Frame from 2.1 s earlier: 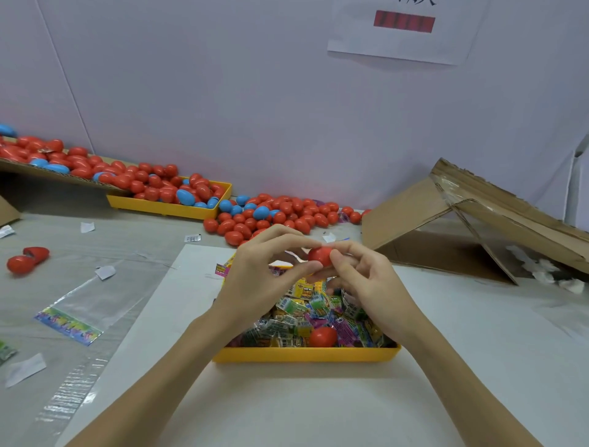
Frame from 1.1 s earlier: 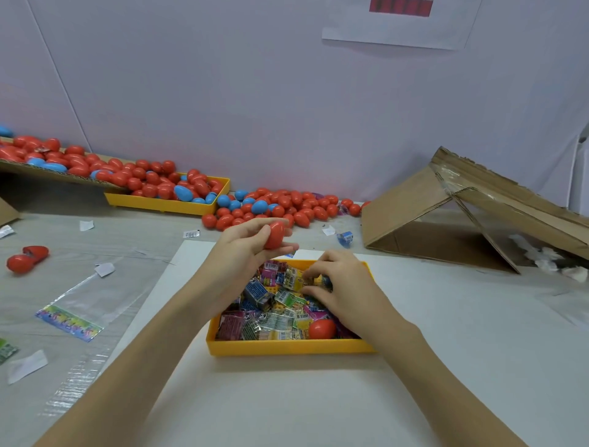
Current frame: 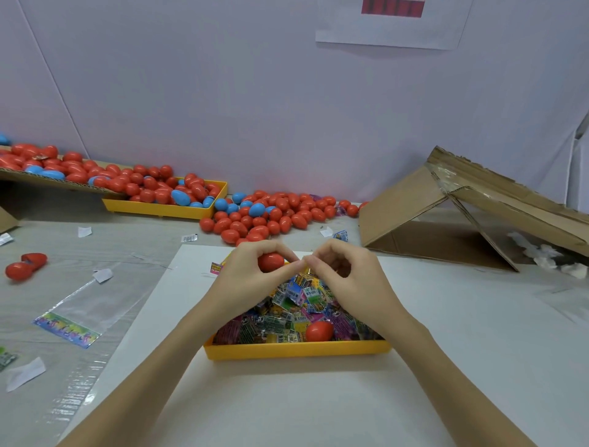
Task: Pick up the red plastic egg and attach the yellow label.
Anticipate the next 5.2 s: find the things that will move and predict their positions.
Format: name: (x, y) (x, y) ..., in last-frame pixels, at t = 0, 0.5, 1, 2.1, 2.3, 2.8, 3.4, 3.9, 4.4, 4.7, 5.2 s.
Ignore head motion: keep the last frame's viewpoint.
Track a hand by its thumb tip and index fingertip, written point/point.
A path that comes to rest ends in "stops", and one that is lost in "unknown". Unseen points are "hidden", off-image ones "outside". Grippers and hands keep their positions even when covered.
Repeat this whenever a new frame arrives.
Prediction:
red plastic egg: (271, 262) (266, 257) (272, 263) (303, 254) (307, 261) (305, 261) (301, 256) (297, 250) (298, 250) (300, 247) (303, 239)
yellow label sleeve: (305, 265) (299, 253) (300, 260) (317, 242) (324, 238) (318, 249) stops
left hand: (306, 262)/(301, 261) (297, 253)/(297, 256) (300, 262)/(299, 265) (300, 242)/(308, 240) (308, 253)/(314, 245) (311, 258)/(312, 245) (302, 248)/(305, 242) (298, 244)/(299, 235) (301, 249)/(303, 237) (302, 249)/(305, 234) (300, 249)/(301, 222)
right hand: (308, 258)/(309, 267) (316, 248)/(312, 253) (306, 262)/(309, 258) (322, 249)/(318, 247) (329, 245)/(322, 244) (322, 251)/(317, 255) (324, 249)/(314, 258) (318, 254)/(318, 242) (312, 260)/(306, 253) (307, 261)/(304, 248) (309, 259)/(313, 237)

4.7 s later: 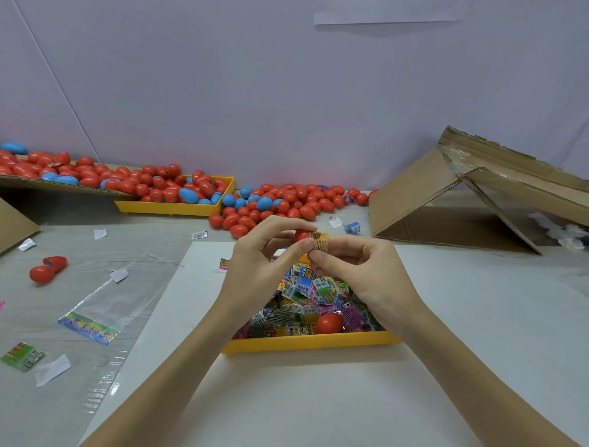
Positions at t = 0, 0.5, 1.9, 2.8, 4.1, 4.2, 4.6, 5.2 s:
red plastic egg: (306, 240) (308, 232) (321, 245) (322, 256) (414, 160) (375, 183) (365, 188) (384, 161)
yellow label sleeve: (319, 242) (320, 238) (327, 253) (321, 251) (412, 162) (374, 183) (363, 188) (363, 188)
left hand: (308, 241)/(311, 226) (306, 242)/(305, 214) (310, 248)/(311, 219) (310, 245)/(317, 231) (270, 216)/(289, 238) (270, 217)/(288, 240) (275, 232)/(276, 247) (291, 242)/(277, 263)
right hand: (313, 254)/(310, 241) (315, 251)/(319, 229) (327, 243)/(305, 251) (324, 242)/(306, 249) (389, 205)/(380, 193) (381, 211)/(371, 199) (359, 208)/(344, 212) (367, 189)/(362, 187)

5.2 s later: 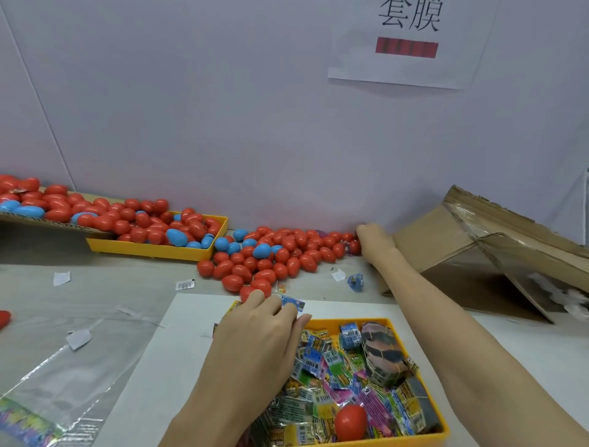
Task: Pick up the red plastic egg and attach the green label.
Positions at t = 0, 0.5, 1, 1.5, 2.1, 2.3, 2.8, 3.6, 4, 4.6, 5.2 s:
red plastic egg: (400, 220) (419, 197) outside hidden hidden hidden hidden hidden hidden hidden hidden
red plastic egg: hidden hidden hidden hidden (316, 259) (331, 286) (346, 327) (338, 326) (336, 312) (332, 310) (341, 307)
left hand: (305, 313)/(285, 336) (301, 325)/(287, 343) (322, 357)/(323, 338) (307, 361)/(303, 354) (311, 334)/(297, 335) (316, 319)/(307, 295) (356, 343)/(350, 303) (348, 344)/(342, 297) (339, 324)/(340, 294) (326, 313)/(332, 288) (333, 318)/(334, 281)
right hand: (370, 240)/(364, 237) (427, 203)/(420, 192) (404, 277)/(386, 270) (359, 298)/(343, 290) (316, 270)/(315, 258) (329, 275)/(320, 279) (360, 295)/(325, 322) (353, 305)/(317, 328) (359, 295)/(319, 312) (343, 321)/(336, 296) (344, 318)/(344, 300)

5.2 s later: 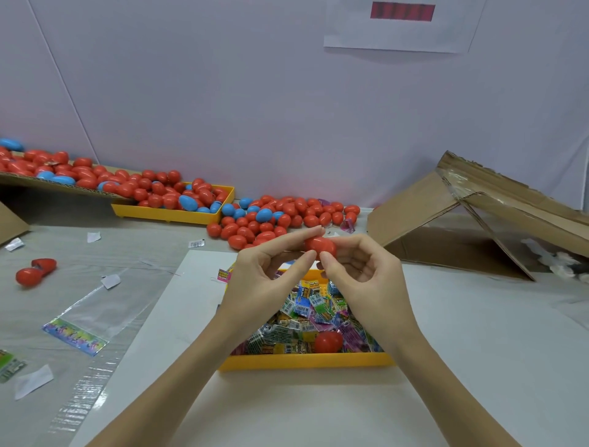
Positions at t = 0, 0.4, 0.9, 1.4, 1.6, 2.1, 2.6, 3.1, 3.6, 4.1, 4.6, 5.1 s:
red plastic egg: (320, 248) (299, 247) (285, 248) (294, 252) (292, 252) (304, 265) (308, 272) (309, 274) (309, 275) (311, 276) (305, 265) (304, 265)
green label sleeve: hidden hidden hidden (320, 289) (320, 286) (333, 262) (328, 265) (329, 268) (328, 272) (327, 271) (320, 254) (321, 255)
left hand: (313, 257)/(316, 227) (311, 259)/(311, 228) (293, 259)/(300, 224) (300, 260)/(296, 234) (300, 257)/(299, 239) (309, 262)/(316, 246) (310, 267)/(325, 253) (313, 272)/(322, 252) (312, 275)/(318, 259) (315, 273)/(320, 263) (305, 259)/(308, 253) (305, 258)/(310, 253)
right hand: (322, 256)/(323, 242) (323, 253)/(312, 254) (306, 292)/(317, 290) (319, 280)/(323, 285) (320, 277)/(325, 280) (338, 249)/(334, 252) (332, 256)/(326, 255) (332, 257)/(325, 255) (331, 261)/(321, 256) (328, 265)/(320, 261) (330, 257)/(332, 251) (330, 253)/(323, 249)

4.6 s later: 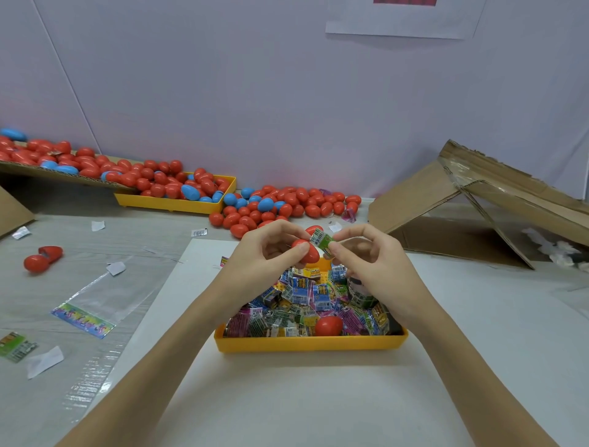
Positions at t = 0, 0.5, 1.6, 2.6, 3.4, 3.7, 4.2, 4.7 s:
red plastic egg: (306, 252) (305, 251) (315, 258) (303, 246) (307, 244) (311, 252) (314, 248) (318, 251)
green label sleeve: (321, 241) (322, 242) (326, 247) (317, 244) (318, 244) (325, 250) (323, 258) (319, 248)
left hand: (306, 245)/(309, 239) (306, 245)/(311, 239) (315, 253)/(322, 238) (308, 241)/(311, 233) (315, 258)/(314, 231) (313, 265)/(319, 233) (305, 257)/(318, 224) (318, 255)/(321, 232)
right hand: (330, 244)/(333, 238) (331, 239)/(324, 236) (332, 238)/(322, 245) (327, 241)/(328, 250) (324, 241)/(318, 248) (319, 251)/(311, 253) (322, 247)/(306, 254) (325, 240)/(302, 254)

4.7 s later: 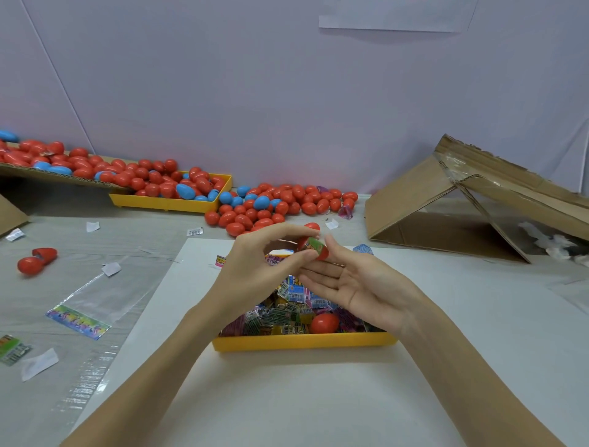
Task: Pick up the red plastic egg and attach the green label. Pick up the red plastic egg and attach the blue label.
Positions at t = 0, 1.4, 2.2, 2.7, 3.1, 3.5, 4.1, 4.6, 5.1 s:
red plastic egg: (313, 248) (306, 247) (499, 166) hidden hidden hidden hidden hidden hidden
red plastic egg: (312, 228) (312, 228) (312, 228) (304, 227) (312, 239) (318, 249) (300, 243) (295, 239) (290, 238)
left hand: (312, 253)/(315, 229) (307, 259)/(310, 227) (303, 264)/(294, 266) (301, 263)/(291, 264) (313, 264)/(310, 226) (323, 267)/(319, 235) (300, 244)/(308, 226) (285, 229)/(306, 234) (287, 228)/(300, 228)
right hand: (320, 237)/(297, 251) (318, 235)/(299, 252) (450, 166)/(443, 151) (308, 232)/(298, 224) (320, 242)/(313, 225) (323, 256)/(315, 231) (323, 262)/(317, 245) (307, 293)/(312, 282) (328, 258)/(319, 264)

